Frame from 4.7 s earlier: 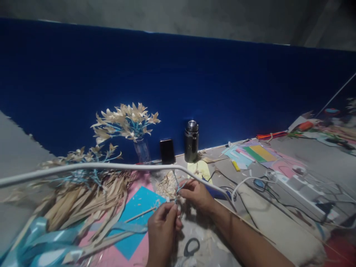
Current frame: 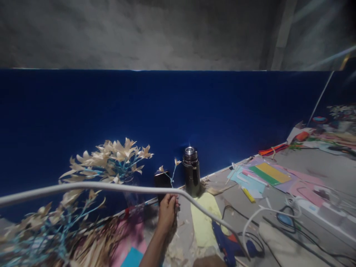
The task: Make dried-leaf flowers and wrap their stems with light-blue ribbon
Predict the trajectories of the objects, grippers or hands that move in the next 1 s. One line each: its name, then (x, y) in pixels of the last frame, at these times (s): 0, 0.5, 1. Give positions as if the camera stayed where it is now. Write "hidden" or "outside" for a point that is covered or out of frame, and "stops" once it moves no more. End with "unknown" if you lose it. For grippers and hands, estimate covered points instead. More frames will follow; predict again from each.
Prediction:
dried-leaf flower sprig with light-blue wrapped stem: (171, 180) (173, 186) (176, 210)

